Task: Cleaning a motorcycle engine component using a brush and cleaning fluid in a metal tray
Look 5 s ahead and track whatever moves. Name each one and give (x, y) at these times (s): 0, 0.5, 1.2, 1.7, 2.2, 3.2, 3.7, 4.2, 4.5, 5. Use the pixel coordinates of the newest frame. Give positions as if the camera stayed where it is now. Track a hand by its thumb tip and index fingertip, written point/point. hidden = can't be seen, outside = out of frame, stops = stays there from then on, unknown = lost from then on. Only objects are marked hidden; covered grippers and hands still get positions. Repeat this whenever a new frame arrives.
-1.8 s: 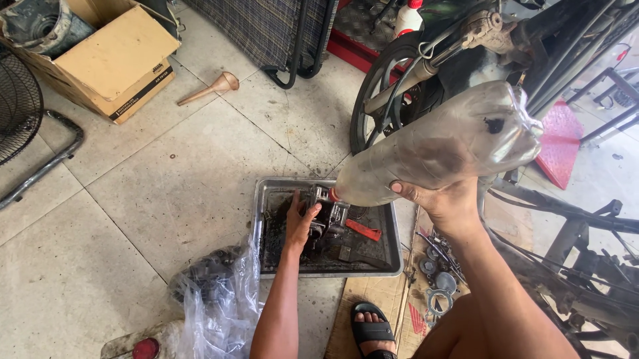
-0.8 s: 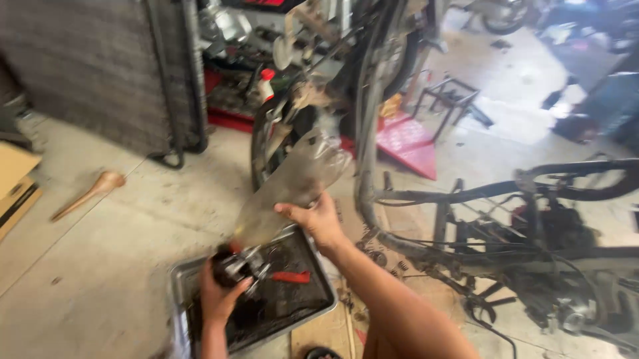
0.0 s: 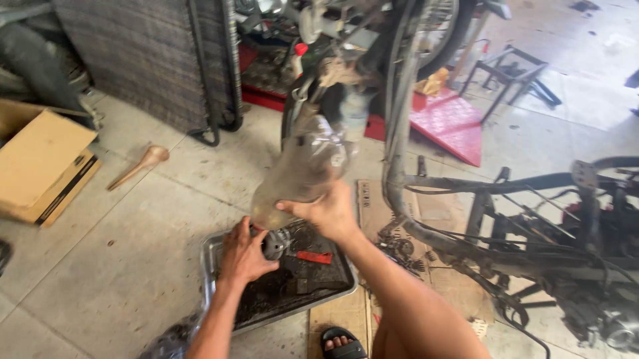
large clear plastic bottle with red cap: (302, 175) (315, 175) (331, 162) (331, 165) (331, 168) (332, 168) (338, 164) (335, 165) (335, 166) (327, 169)
finned metal cylinder head: (272, 242) (243, 250) (259, 253) (246, 246) (245, 238) (246, 239) (242, 238) (241, 237) (238, 235) (232, 235)
left hand: (277, 264)/(266, 233) (239, 278)/(236, 232) (256, 282)/(245, 227) (239, 275)/(246, 226) (239, 270)/(237, 223) (258, 266)/(231, 223) (257, 251)/(219, 219) (255, 243)/(216, 220) (241, 234)/(208, 225) (220, 230)/(211, 237)
right hand: (280, 210)/(296, 174) (298, 206)/(312, 165) (305, 200)/(323, 166) (304, 202)/(326, 164) (305, 203)/(324, 169) (299, 205)/(320, 173) (305, 203)/(325, 166) (301, 206)/(322, 168) (302, 203)/(321, 169) (299, 208)/(316, 173)

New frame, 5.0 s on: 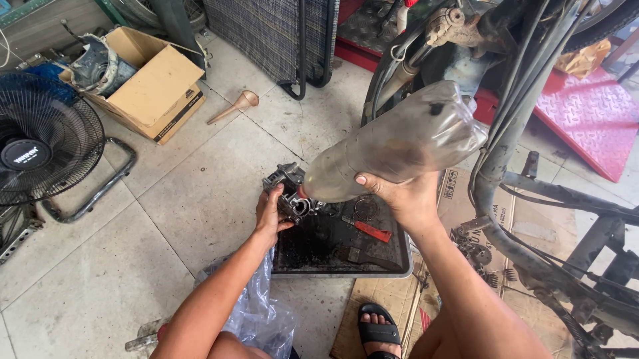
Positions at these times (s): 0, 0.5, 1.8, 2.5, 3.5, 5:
large clear plastic bottle with red cap: (396, 143) (399, 141) (416, 136) (416, 138) (424, 141) (424, 138)
finned metal cylinder head: (293, 192) (295, 191) (293, 188) (304, 205) (303, 210) (315, 213)
left hand: (282, 185)/(274, 189) (270, 181)/(278, 192) (296, 192)/(272, 171) (296, 230)/(310, 201) (292, 237)/(297, 213) (302, 223)/(315, 229)
right hand: (356, 179)/(383, 145) (359, 178)/(390, 141) (371, 170)/(405, 136) (365, 177)/(395, 144) (374, 173)/(405, 143) (378, 174)/(408, 141)

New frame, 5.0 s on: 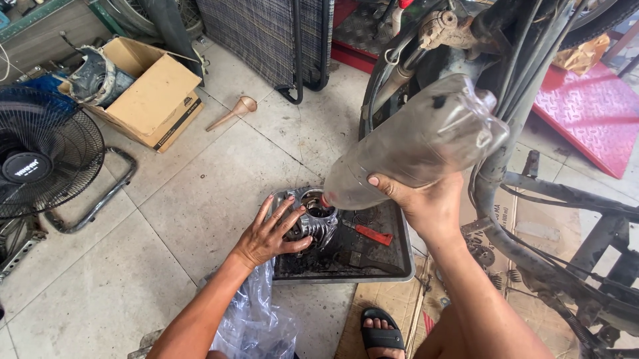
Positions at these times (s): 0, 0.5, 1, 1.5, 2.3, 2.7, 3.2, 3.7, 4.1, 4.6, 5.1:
large clear plastic bottle with red cap: (414, 143) (419, 144) (446, 167) (424, 151) (404, 136) (416, 131) (414, 129) (406, 135) (396, 139) (397, 137) (398, 142)
finned metal cylinder head: (313, 219) (327, 203) (345, 210) (339, 210) (324, 211) (330, 214) (340, 216) (319, 222) (310, 217) (313, 220) (307, 209)
left hand: (300, 230)/(313, 235) (328, 225)/(321, 213) (345, 227)/(339, 227) (339, 224)/(338, 226) (315, 228)/(337, 233) (328, 230)/(336, 231) (343, 232)/(317, 198) (302, 222)/(308, 213) (290, 222)/(297, 212) (280, 220)/(305, 212) (282, 219)/(311, 209)
right hand: (370, 180)/(400, 146) (378, 177)/(411, 146) (395, 202)/(435, 155) (377, 189)/(413, 153) (360, 174)/(391, 149) (375, 160)/(406, 136) (372, 164)/(409, 134) (365, 171)/(397, 140) (355, 174)/(384, 142) (358, 172)/(383, 145) (358, 176)/(388, 145)

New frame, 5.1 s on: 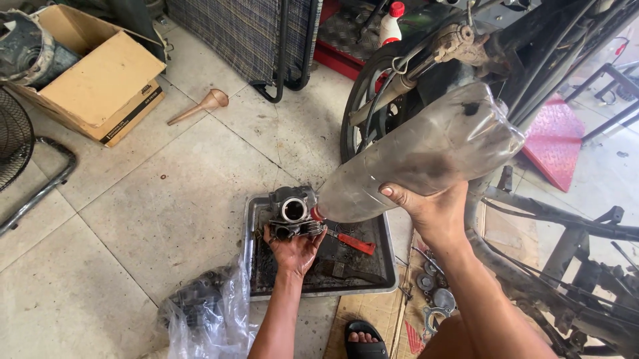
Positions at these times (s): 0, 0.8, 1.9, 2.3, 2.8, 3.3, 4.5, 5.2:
large clear plastic bottle with red cap: (421, 155) (425, 153) (419, 155) (430, 151) (406, 167) (415, 163) (445, 154) (430, 162)
finned metal cylinder head: (294, 212) (293, 217) (298, 233) (303, 224) (302, 221) (295, 220) (307, 231) (329, 227)
left hand: (265, 223)/(297, 212) (284, 216)/(313, 212) (304, 233)/(327, 227) (307, 227)/(324, 219) (308, 229)/(317, 216) (297, 216)/(311, 212) (271, 230)/(294, 215) (349, 246)/(322, 207)
right hand: (376, 188)/(408, 156) (377, 189)/(408, 155) (387, 182)/(408, 154) (379, 185)/(410, 154) (368, 206)/(381, 184) (367, 209)/(395, 178) (394, 188)/(432, 160) (384, 196)/(420, 163)

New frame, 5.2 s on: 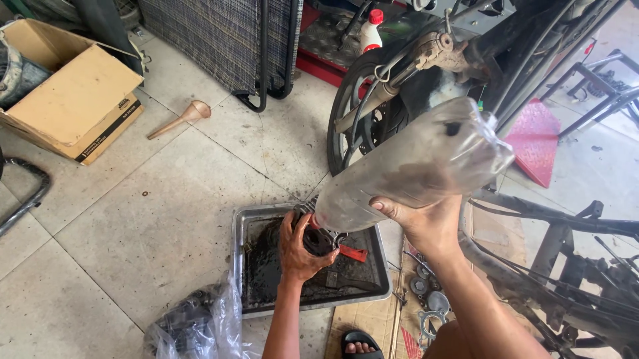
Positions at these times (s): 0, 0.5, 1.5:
large clear plastic bottle with red cap: (414, 167) (410, 168) (401, 172)
right hand: (370, 203)/(404, 168) (365, 201)/(392, 173) (368, 216)/(391, 170)

